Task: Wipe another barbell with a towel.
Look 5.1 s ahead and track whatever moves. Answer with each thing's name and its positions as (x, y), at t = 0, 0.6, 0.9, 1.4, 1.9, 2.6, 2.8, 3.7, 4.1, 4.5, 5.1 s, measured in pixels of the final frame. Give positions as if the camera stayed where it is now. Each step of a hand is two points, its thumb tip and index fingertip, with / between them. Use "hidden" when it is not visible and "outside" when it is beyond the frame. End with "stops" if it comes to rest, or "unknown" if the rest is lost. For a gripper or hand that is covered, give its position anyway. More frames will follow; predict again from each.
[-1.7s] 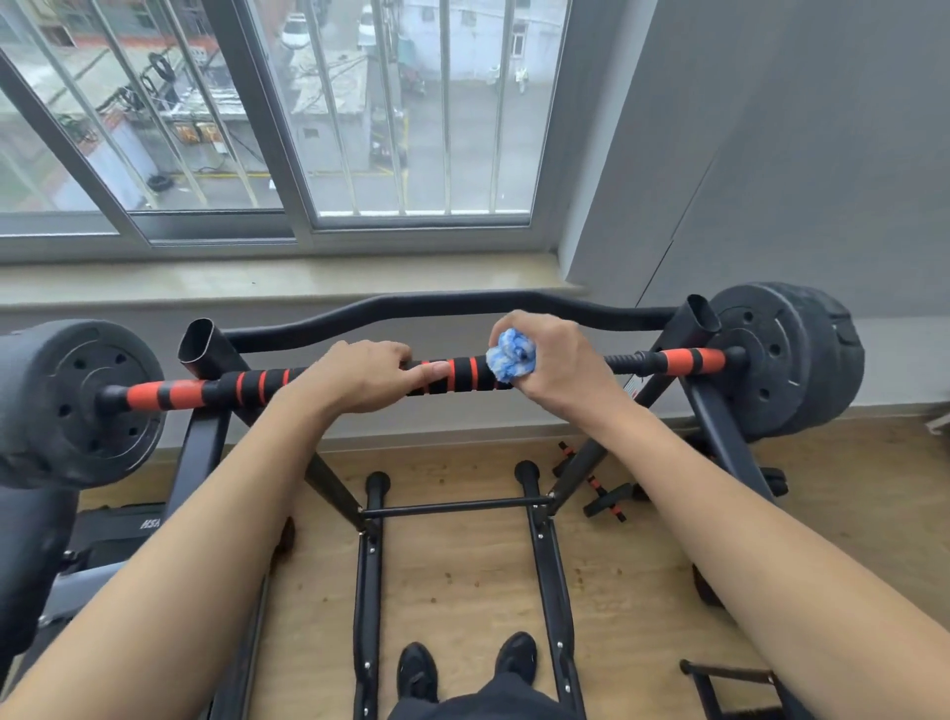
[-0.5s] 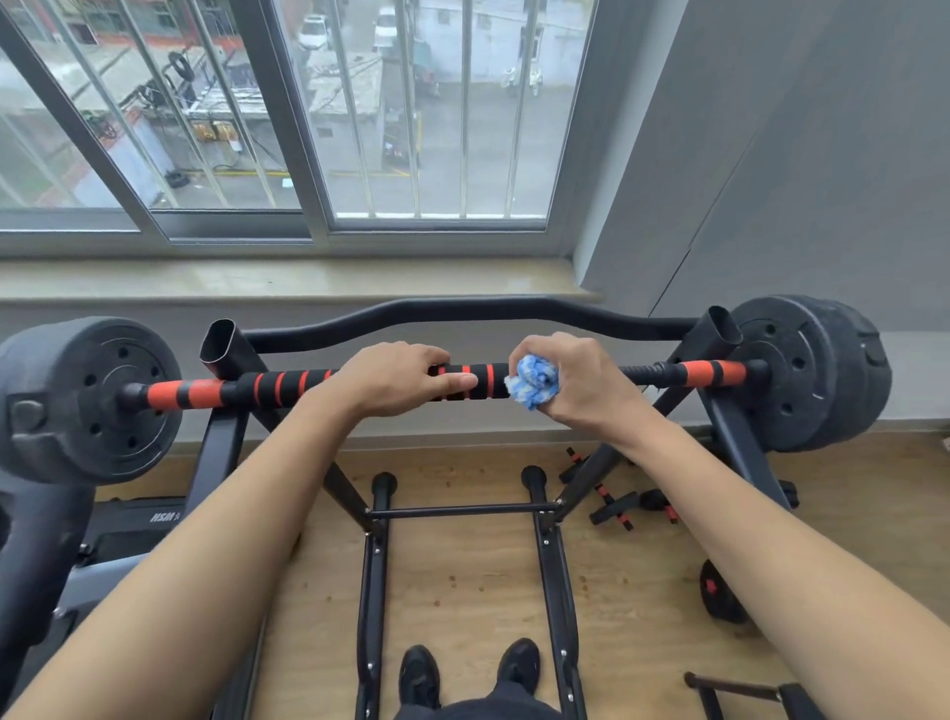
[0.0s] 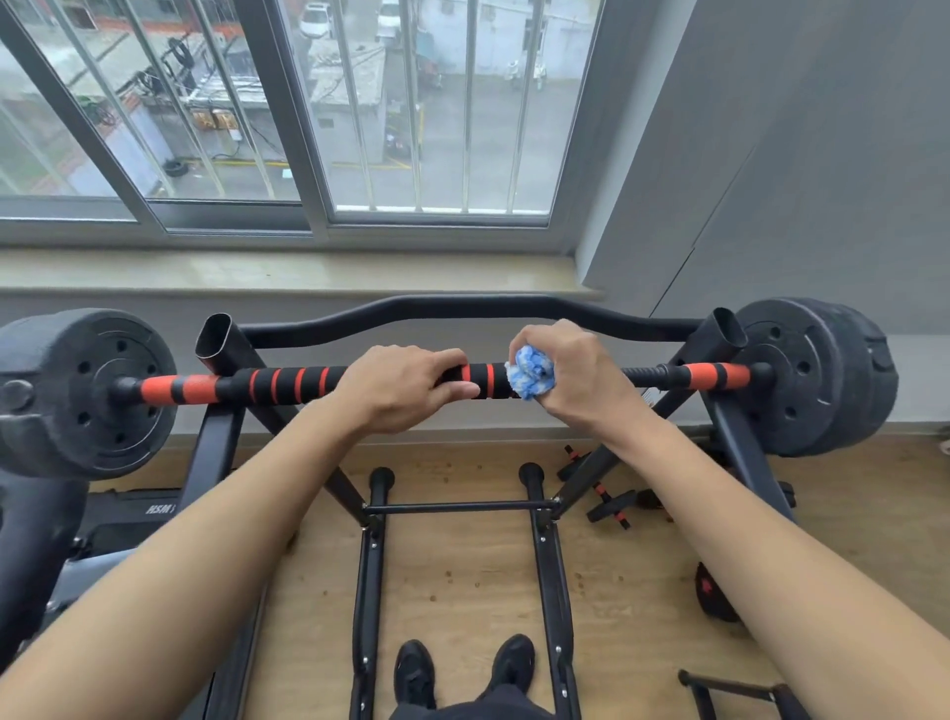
blue and white cloth: (530, 373) (530, 364) (531, 381) (527, 371) (527, 365) (530, 374) (540, 390) (548, 362) (547, 362) (550, 351) (556, 350)
left hand: (474, 381)/(454, 370) (485, 387)/(449, 375) (489, 366)/(451, 385) (482, 360)/(448, 374) (482, 392)/(470, 360) (478, 370)/(441, 377) (480, 368)/(446, 377) (484, 353)/(454, 373) (487, 387)/(455, 377) (479, 384)/(444, 375) (481, 364)/(445, 372)
right hand: (533, 383)/(519, 365) (528, 377)/(519, 356) (525, 394)/(516, 375) (524, 381)/(516, 360) (522, 379)/(516, 356) (530, 382)/(519, 361) (540, 402)/(527, 379) (546, 377)/(538, 361) (547, 378)/(534, 360) (547, 371)/(540, 349) (552, 372)/(545, 350)

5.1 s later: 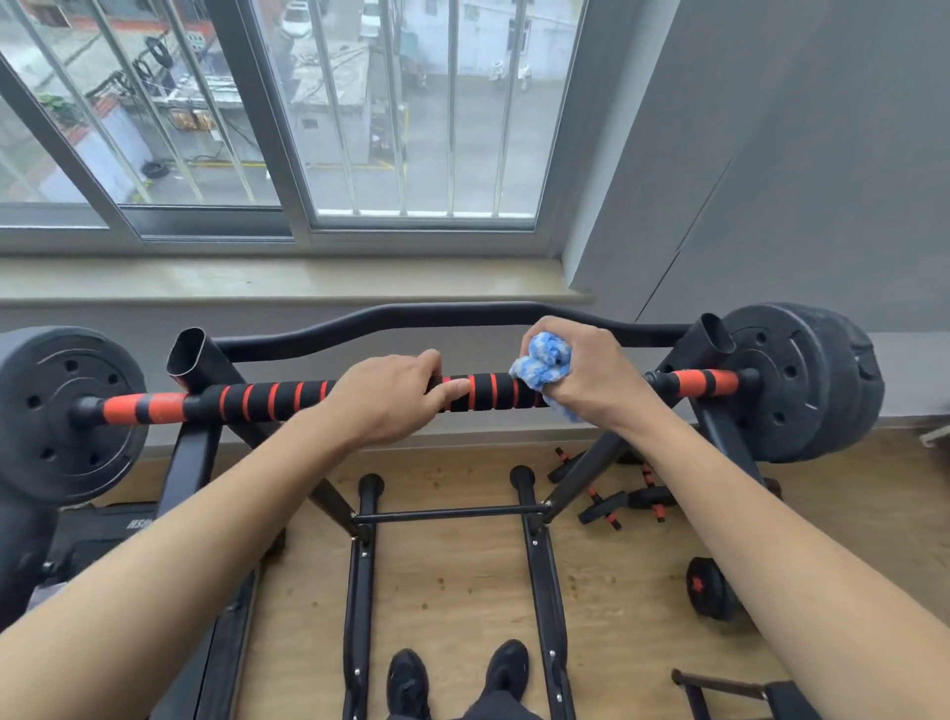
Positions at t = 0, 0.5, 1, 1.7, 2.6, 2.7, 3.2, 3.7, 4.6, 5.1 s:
blue and white cloth: (543, 361) (538, 370) (531, 382) (533, 377) (534, 390) (535, 378) (524, 400) (564, 361) (550, 380) (550, 382)
left hand: (468, 376)/(430, 383) (472, 378)/(444, 390) (465, 369)/(444, 390) (475, 374)/(445, 394) (474, 380)/(453, 382) (476, 384)/(450, 380) (476, 368)/(446, 386) (500, 399)/(460, 389) (507, 374)/(468, 400) (506, 385)/(469, 386)
right hand: (540, 383)/(532, 361) (535, 391)/(526, 372) (529, 396)/(520, 371) (536, 392)/(520, 372) (531, 405)/(522, 383) (532, 393)/(523, 370) (529, 409)/(517, 390) (562, 379)/(552, 359) (547, 400)/(539, 381) (543, 395)/(537, 373)

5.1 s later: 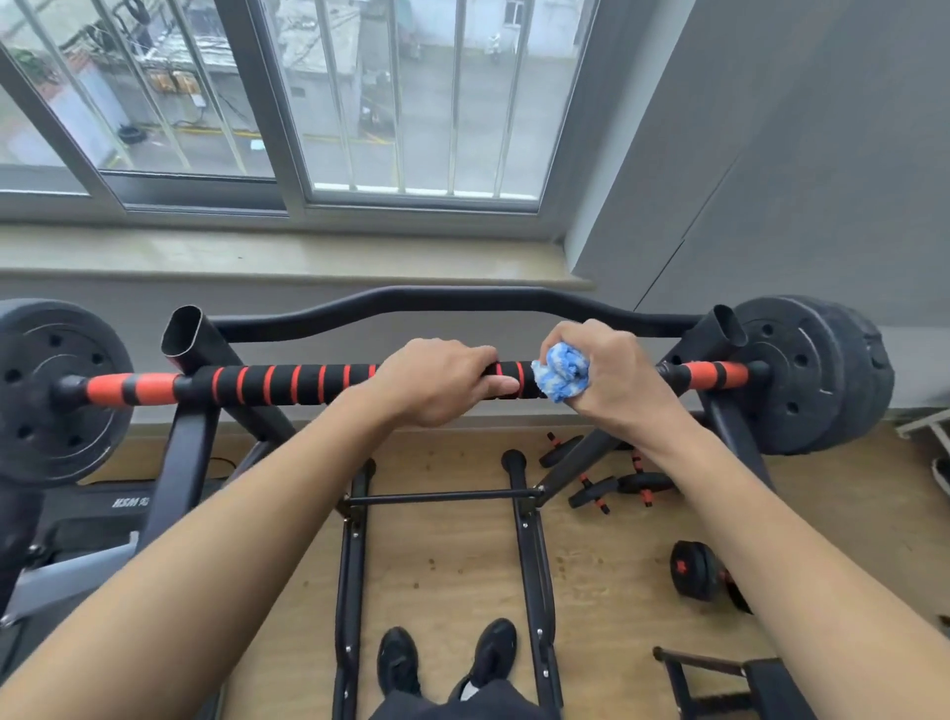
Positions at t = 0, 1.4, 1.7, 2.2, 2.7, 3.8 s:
blue and white cloth: (561, 373) (556, 406) (561, 394) (576, 397) (582, 365) (584, 372)
left hand: (515, 375)/(476, 374) (517, 349)/(482, 380) (517, 379)/(476, 387) (521, 351)/(489, 392) (525, 387)/(498, 369) (526, 375)/(503, 376)
right hand: (553, 386)/(549, 363) (563, 417)/(543, 389) (556, 397)/(551, 375) (578, 410)/(562, 381) (588, 376)/(574, 355) (580, 385)/(572, 359)

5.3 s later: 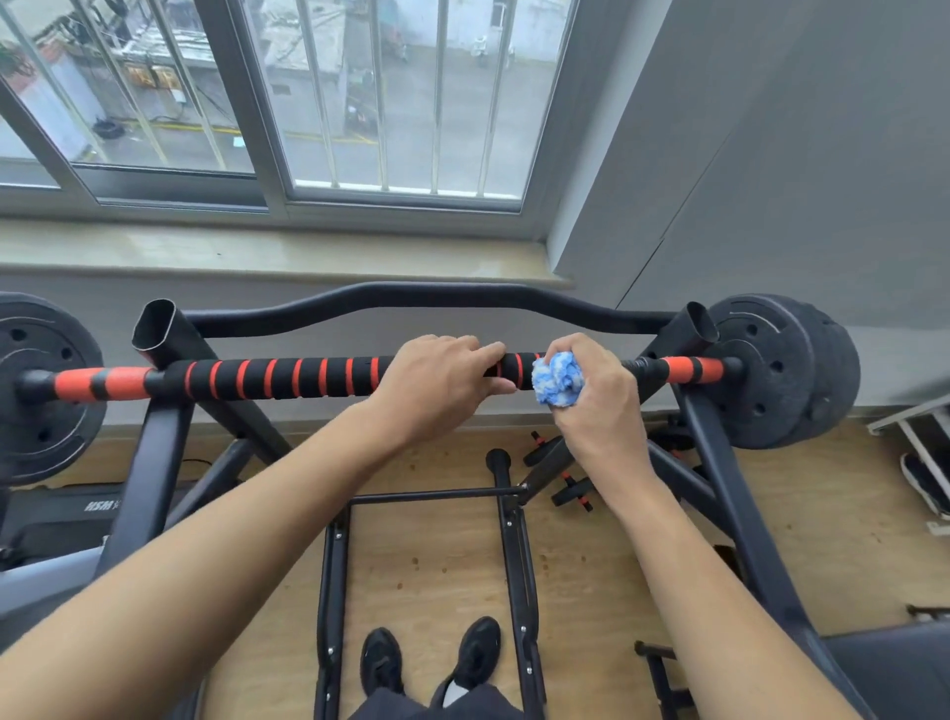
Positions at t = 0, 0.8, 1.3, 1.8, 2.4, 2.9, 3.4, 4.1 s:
blue and white cloth: (558, 379) (591, 357) (583, 372) (582, 384) (591, 367) (584, 374) (572, 390) (574, 406)
left hand: (512, 383)/(487, 358) (526, 372)/(502, 358) (534, 362)/(500, 386) (525, 379)/(507, 356) (529, 381)/(492, 365) (533, 361)/(493, 376) (536, 369)/(501, 362) (542, 350)/(511, 385)
right hand: (558, 388)/(549, 365) (589, 373)/(580, 348) (585, 390)/(573, 365) (578, 392)/(574, 368) (589, 384)/(581, 359) (586, 386)/(577, 368) (582, 404)/(574, 381) (568, 414)/(572, 395)

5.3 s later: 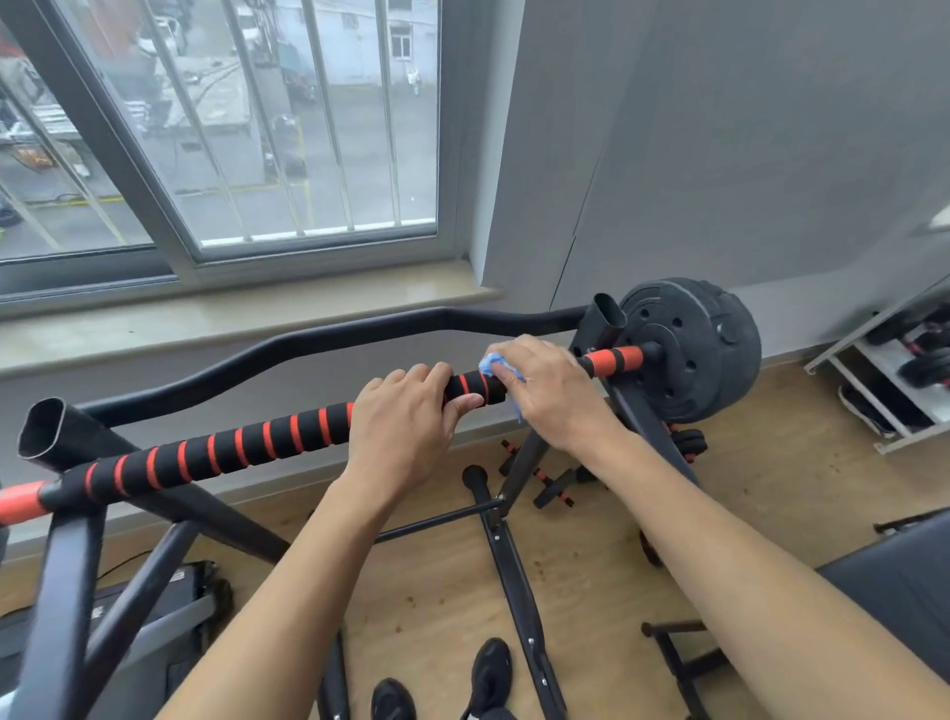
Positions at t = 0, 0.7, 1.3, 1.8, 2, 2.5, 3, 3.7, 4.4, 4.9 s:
blue and white cloth: (497, 370) (540, 380) (528, 386) (509, 380) (517, 383) (535, 340) (611, 377) (618, 382) (573, 393) (585, 383)
black and red barbell: (371, 416) (391, 410) (388, 411) (393, 406) (387, 409) (384, 406) (416, 423) (432, 430) (450, 427) (444, 407)
left hand: (472, 388)/(438, 390) (473, 388)/(440, 392) (477, 393)/(448, 374) (472, 385)/(443, 379) (471, 370)/(445, 395) (490, 376)/(439, 397) (505, 419)/(452, 413) (516, 408)/(505, 390) (526, 410)/(506, 396) (543, 373)/(511, 405)
right hand: (499, 364)/(491, 361) (563, 369)/(552, 364) (513, 366)/(537, 381) (511, 365)/(521, 375) (543, 391)/(515, 360) (543, 312)/(540, 317) (611, 392)/(608, 361) (639, 365)/(626, 371) (592, 375)/(581, 386) (609, 426)/(605, 362)

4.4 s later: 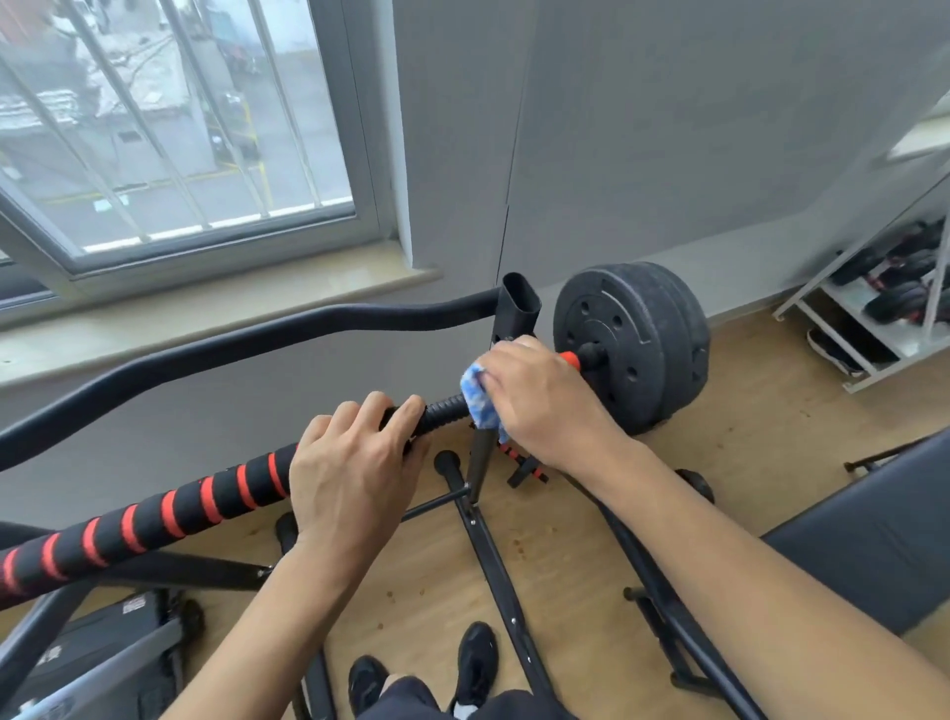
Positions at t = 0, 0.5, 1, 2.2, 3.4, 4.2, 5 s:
blue and white cloth: (481, 396) (494, 382) (478, 400) (522, 437) (494, 434) (578, 366) (516, 414)
blue and white cloth: hidden hidden hidden hidden hidden (484, 441) (465, 530)
black and red barbell: (327, 457) (311, 436) (294, 450) (317, 496) (293, 514) (258, 523) (276, 498)
left hand: (426, 423)/(404, 407) (438, 379)/(410, 418) (444, 391)/(410, 433) (428, 454)/(434, 428) (465, 475)/(443, 427) (439, 379)/(476, 361) (468, 444)/(466, 405)
right hand: (500, 374)/(490, 387) (528, 428)/(513, 357) (486, 342)/(500, 373) (531, 406)/(530, 413) (482, 420)/(482, 386) (567, 358)/(577, 344) (497, 443)/(511, 403)

